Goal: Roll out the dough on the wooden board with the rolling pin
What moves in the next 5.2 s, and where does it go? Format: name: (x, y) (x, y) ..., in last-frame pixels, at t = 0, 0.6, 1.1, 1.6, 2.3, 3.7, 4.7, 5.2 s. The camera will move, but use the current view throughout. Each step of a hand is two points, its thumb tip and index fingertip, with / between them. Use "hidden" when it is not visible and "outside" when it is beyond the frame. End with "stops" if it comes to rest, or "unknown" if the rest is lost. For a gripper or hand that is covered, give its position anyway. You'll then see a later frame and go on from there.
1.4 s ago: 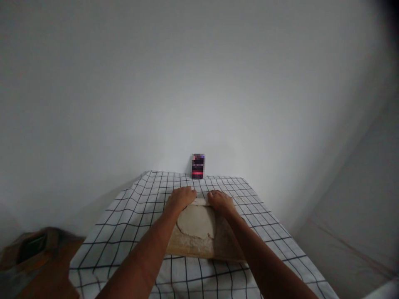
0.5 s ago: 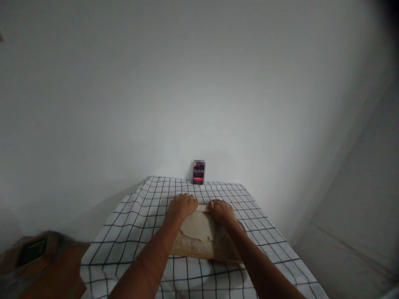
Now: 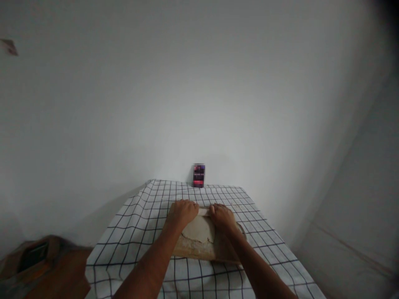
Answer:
pale wooden rolling pin: (203, 213) (204, 214) (203, 218) (203, 224) (204, 234) (204, 229) (205, 233) (205, 233)
left hand: (194, 207)/(192, 209) (196, 208)/(194, 213) (196, 215)/(198, 218) (195, 230)/(202, 222) (199, 246)/(208, 230) (194, 218)/(194, 213) (194, 222)/(196, 215) (194, 223)/(197, 216)
right hand: (212, 210)/(211, 214) (213, 214)/(210, 211) (211, 227)/(207, 223) (210, 232)/(208, 224) (209, 242)/(208, 231) (218, 215)/(215, 216) (221, 225)/(216, 225) (220, 223)/(216, 227)

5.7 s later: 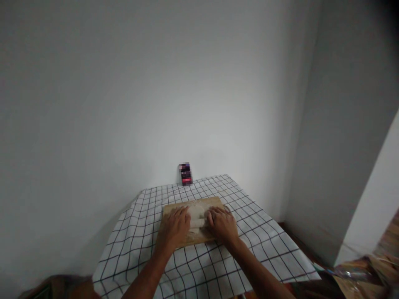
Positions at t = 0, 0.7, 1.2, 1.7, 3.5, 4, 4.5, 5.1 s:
pale wooden rolling pin: (197, 223) (197, 225) (192, 223) (191, 224) (194, 219) (195, 217) (197, 216) (196, 211)
left hand: (186, 216)/(190, 208) (186, 222)/(190, 213) (179, 211)/(182, 208) (178, 216)/(181, 209) unknown
right hand: (209, 212)/(208, 218) (208, 215)/(208, 216) (204, 213)/(205, 212) (205, 212)/(206, 214) (205, 212)/(206, 215) (206, 214)/(204, 218) (207, 205)/(207, 208) (198, 199)/(199, 203)

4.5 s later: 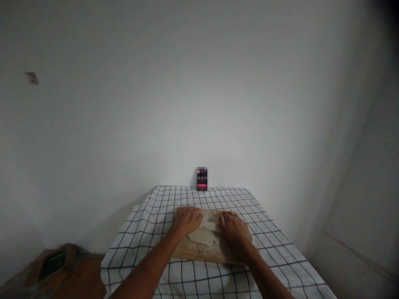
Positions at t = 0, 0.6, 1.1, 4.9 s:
pale wooden rolling pin: (209, 226) (208, 220) (209, 222) (208, 216)
left hand: (200, 215)/(201, 213) (199, 213)/(198, 214) (199, 213)/(198, 214) (199, 202)/(197, 206)
right hand: (222, 216)/(221, 220) (213, 207)/(213, 212) (218, 214)/(216, 216) (219, 205)/(216, 210)

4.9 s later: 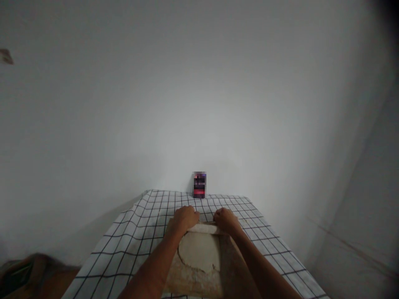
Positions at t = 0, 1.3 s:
pale wooden rolling pin: (205, 229) (205, 239)
left hand: (196, 213)/(193, 216) (195, 236)/(201, 232)
right hand: (218, 216)/(215, 221) (222, 227)/(218, 229)

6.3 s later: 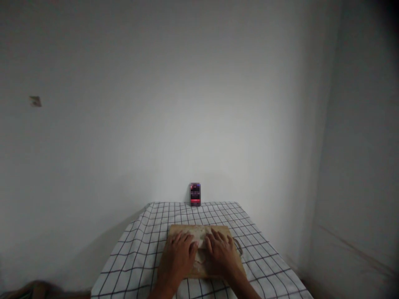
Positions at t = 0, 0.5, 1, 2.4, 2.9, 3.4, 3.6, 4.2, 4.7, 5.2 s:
pale wooden rolling pin: (201, 244) (200, 245) (199, 243) (198, 235) stops
left hand: (196, 243)/(198, 240) (197, 247)/(195, 243) (181, 236)/(182, 232) (182, 233)/(178, 222) (185, 235)/(187, 234) (189, 227)/(190, 228) (186, 224)/(186, 216) (187, 227)/(188, 230) (188, 229)/(188, 232) (186, 232)/(186, 236)
right hand: (209, 244)/(205, 240) (205, 250)/(205, 244) (209, 250)/(210, 247) (206, 242)/(209, 241) (204, 241)/(208, 240) (204, 239)/(209, 237) (207, 236)/(211, 238) (205, 239)/(209, 240) (212, 230)/(208, 233) (212, 233)/(209, 238)

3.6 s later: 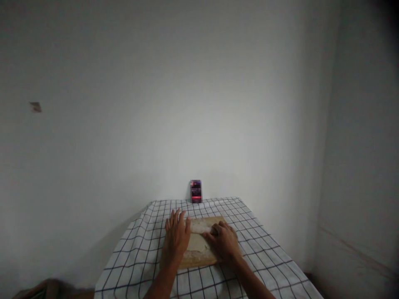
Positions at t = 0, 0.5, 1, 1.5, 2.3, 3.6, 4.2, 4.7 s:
left hand: (186, 220)/(186, 213) (187, 223)/(189, 227) (188, 225)/(189, 228) (186, 228)/(187, 232) (187, 230)/(188, 228) (188, 220)/(187, 223) (188, 222)/(191, 220) (189, 230)/(191, 222)
right hand: (207, 231)/(212, 233) (205, 234)/(209, 235) (212, 225)/(209, 228) (212, 228)/(210, 233) (212, 230)/(209, 237) (209, 216)/(210, 222) (210, 220)/(210, 220) (211, 227)/(211, 228)

